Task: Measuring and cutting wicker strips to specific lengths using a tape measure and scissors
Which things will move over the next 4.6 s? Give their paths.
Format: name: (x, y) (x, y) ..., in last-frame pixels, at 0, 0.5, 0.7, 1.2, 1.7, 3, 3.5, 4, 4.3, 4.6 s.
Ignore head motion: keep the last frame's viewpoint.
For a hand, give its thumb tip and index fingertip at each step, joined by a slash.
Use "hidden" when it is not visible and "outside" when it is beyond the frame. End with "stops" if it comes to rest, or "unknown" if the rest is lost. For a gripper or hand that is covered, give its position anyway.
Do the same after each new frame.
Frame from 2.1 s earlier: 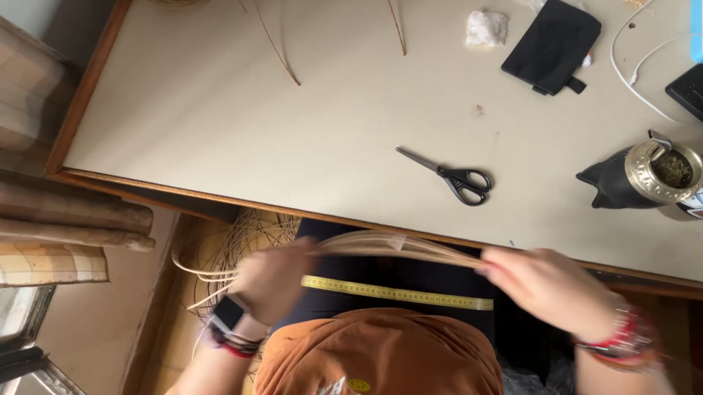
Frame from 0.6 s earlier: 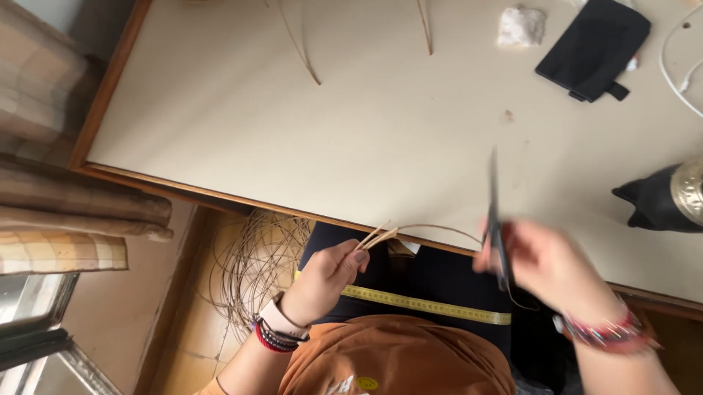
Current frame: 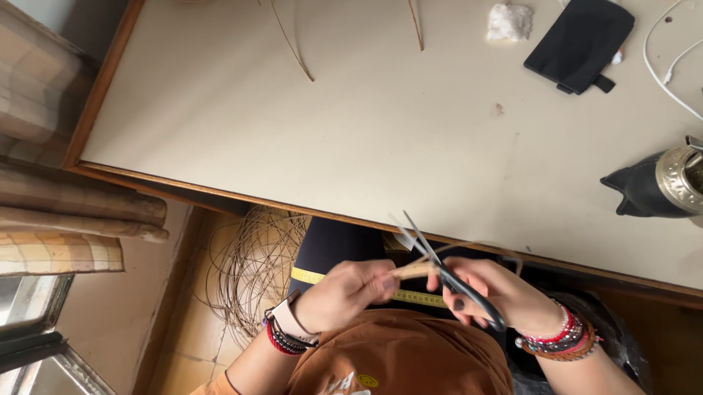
black-handled scissors: (442, 270) (462, 192) (459, 164) stops
yellow tape measure: (404, 296) (404, 296) (404, 296) (404, 296) (406, 305) (394, 282) (392, 271) (374, 281) (420, 306) (415, 296)
bundle of wicker strips: (406, 271) (397, 235) (385, 233) (288, 228) hidden hidden hidden hidden hidden hidden
long wicker strip: hidden (465, 266) (448, 259) (362, 265) (371, 261) (375, 269) (386, 262) (369, 290) (330, 283) (413, 290)
left hand: (394, 277)/(385, 298) (386, 254)/(389, 279) (376, 254)/(379, 280) (293, 244)/(268, 219) (387, 312)/(379, 308) (372, 278)/(376, 277) (341, 243)/(346, 253) (275, 238)/(234, 210) (418, 307)/(415, 305) (322, 281)/(314, 295)
right hand: (443, 297)/(434, 293) (475, 225)/(482, 192) (468, 211)/(456, 194) (400, 279)/(390, 283) (402, 282)/(396, 281) (419, 290)/(416, 302) (444, 293)/(429, 277) (474, 307)/(468, 321) (441, 302)/(434, 313) (520, 311)/(519, 326)

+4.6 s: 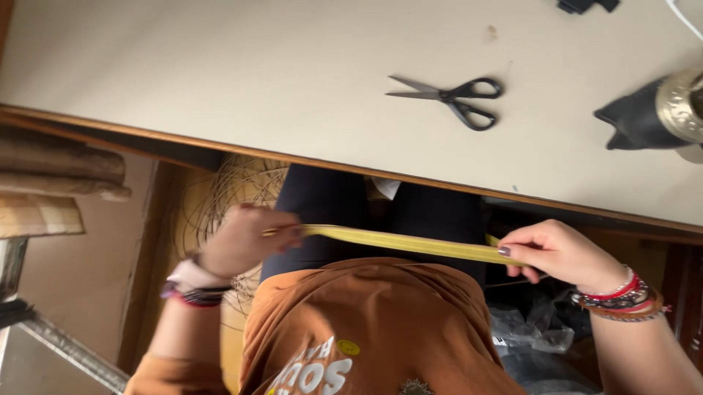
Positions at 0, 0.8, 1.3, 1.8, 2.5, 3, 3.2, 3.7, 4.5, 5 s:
yellow tape measure: (398, 241) (434, 251) (444, 248) (434, 246) (439, 251) (392, 245) (365, 263) stops
long wicker strip: (395, 236) (426, 248) (426, 247) (412, 243) (414, 249) (462, 245) (449, 225) (385, 195) (413, 205) (411, 228)
left hand: (299, 230)/(292, 246) (356, 251)/(340, 262) (330, 239)/(312, 260) (285, 231)/(275, 254) (291, 236)/(283, 257) (468, 252)/(461, 239) (450, 230)/(447, 228) (337, 164)/(343, 158) (301, 210)/(327, 183) (357, 242)/(365, 239)
right hand: (503, 253)/(501, 267) (519, 253)/(505, 257) (523, 258)/(513, 262) (527, 259)/(515, 262) (539, 272)/(528, 273) (476, 249)/(473, 247) (457, 235)/(451, 234) (434, 226)/(414, 228) (534, 236)/(519, 244) (472, 240)/(458, 248)

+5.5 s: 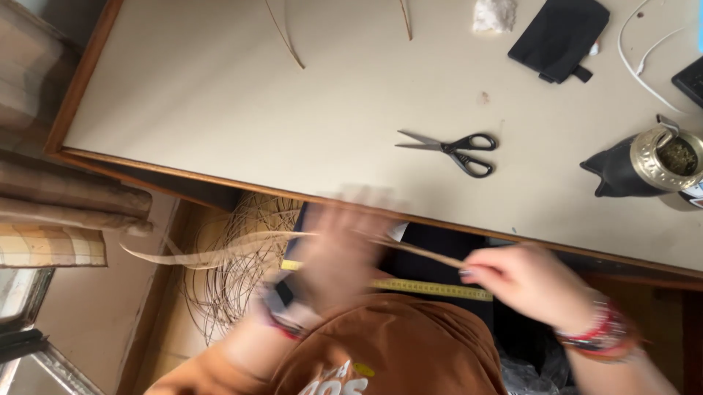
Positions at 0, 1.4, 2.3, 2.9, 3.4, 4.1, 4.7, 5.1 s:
yellow tape measure: (395, 285) (395, 285) (395, 285) (395, 285) (395, 285) (363, 275) (423, 296) (415, 290)
long wicker strip: (412, 249) (373, 230) (314, 282) (305, 274) (367, 247) (312, 238) (377, 235) (382, 236)
left hand: (387, 267)/(401, 207) (266, 172)/(285, 167) (426, 305)/(426, 236) (426, 285)/(422, 230) (339, 251)/(338, 250) (328, 270)/(321, 264) (398, 288)/(410, 291) (383, 294)/(361, 283)
right hand: (468, 274)/(464, 283) (480, 259)/(490, 285) (439, 274)/(445, 276) (422, 274)/(428, 282) (401, 250)/(392, 247) (370, 243)/(366, 241) (479, 276)/(459, 265) (480, 275)/(467, 270)

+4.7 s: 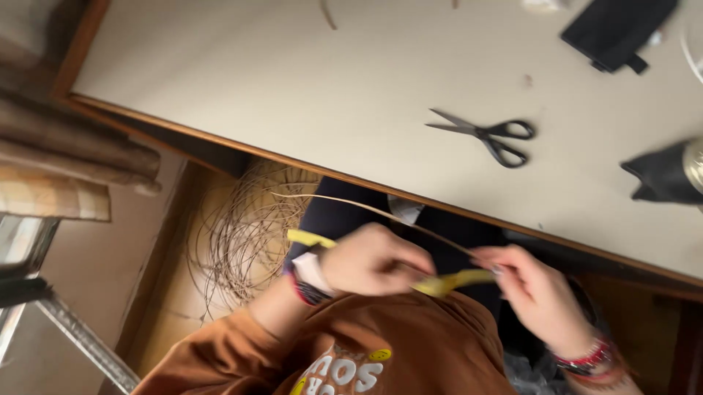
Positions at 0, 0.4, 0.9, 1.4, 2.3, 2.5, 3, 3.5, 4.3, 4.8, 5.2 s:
yellow tape measure: (439, 285) (438, 280) (440, 263) (425, 251) (399, 230) (387, 241) (412, 256) (400, 270) (427, 276) (415, 278) (405, 278)
long wicker strip: (395, 218) (402, 221) (414, 215) (362, 225) (399, 223) (380, 233) (412, 251) (384, 274) (430, 268) (416, 271) (406, 270)
left hand: (420, 276)/(432, 280) (407, 282)/(383, 268) (374, 238)/(371, 239) (424, 256)/(429, 249) (281, 178)/(287, 187) (277, 182)/(259, 198) (374, 245)/(367, 247) (386, 254)/(391, 226) (359, 254)/(358, 258) (366, 258)/(361, 261) (361, 262)/(353, 266)
right hand: (500, 270)/(479, 257) (501, 269)/(487, 263) (507, 268)/(497, 278) (432, 246)/(420, 238) (521, 280)/(509, 293) (481, 280)/(469, 285) (480, 271)/(463, 264) (470, 284)/(467, 290) (502, 285)/(491, 288) (463, 284)/(448, 284) (456, 283)/(446, 282)

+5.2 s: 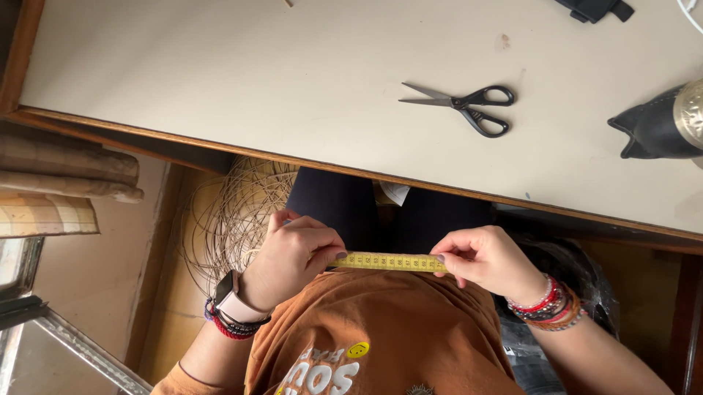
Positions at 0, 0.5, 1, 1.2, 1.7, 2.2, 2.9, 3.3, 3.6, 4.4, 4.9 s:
black-handled scissors: (457, 102) (457, 102) (456, 108) (453, 111) (428, 232) (406, 229) (447, 130) stops
long wicker strip: (390, 253) (419, 250) (428, 200) (419, 186) (406, 187) (416, 196) (410, 190) (401, 206) (402, 212) (325, 248) (402, 254)
left hand: (343, 250)/(335, 255) (413, 255)/(405, 259) (409, 206)/(408, 221) (390, 193)/(394, 211) (377, 199)/(383, 222) (386, 217)/(389, 245) (392, 189)/(403, 204) (396, 191)/(407, 175) (402, 201)/(415, 186) (452, 269)/(455, 218) (407, 272)/(404, 196)
right hand: (443, 261)/(432, 261) (423, 253)/(422, 255) (494, 130)/(485, 100) (487, 124)/(473, 97) (431, 280)/(418, 253) (404, 262)/(409, 259) (423, 199)/(406, 205) (408, 216)/(397, 228) (409, 220)/(395, 235) (448, 257)/(467, 268) (478, 262)/(473, 263)

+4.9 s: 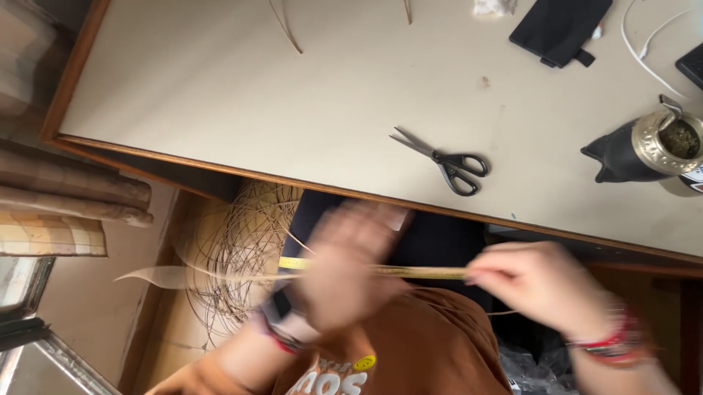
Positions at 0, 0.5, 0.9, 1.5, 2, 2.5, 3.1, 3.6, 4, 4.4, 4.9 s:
long wicker strip: (401, 271) (403, 246) (415, 219) (413, 225) (413, 224) (416, 219) (410, 216) (409, 217) (417, 239) (436, 267) (432, 270)
left hand: (406, 288)/(401, 216) (360, 247)/(361, 197) (315, 211)/(302, 218) (306, 225)/(292, 230) (322, 221)/(305, 229) (302, 222)/(308, 216) (297, 228)/(318, 205) (304, 224)/(303, 223) (354, 249)/(371, 236) (437, 274)/(416, 276) (444, 279)/(442, 248)
right hand: (472, 278)/(468, 280) (508, 262)/(495, 264) (562, 249)/(550, 252) (563, 264)/(547, 264) (549, 252)/(538, 256) (561, 247)/(547, 246) (521, 253)/(510, 252) (525, 253)/(515, 252) (496, 256)/(487, 253) (444, 268)/(443, 271) (440, 270)/(447, 274)

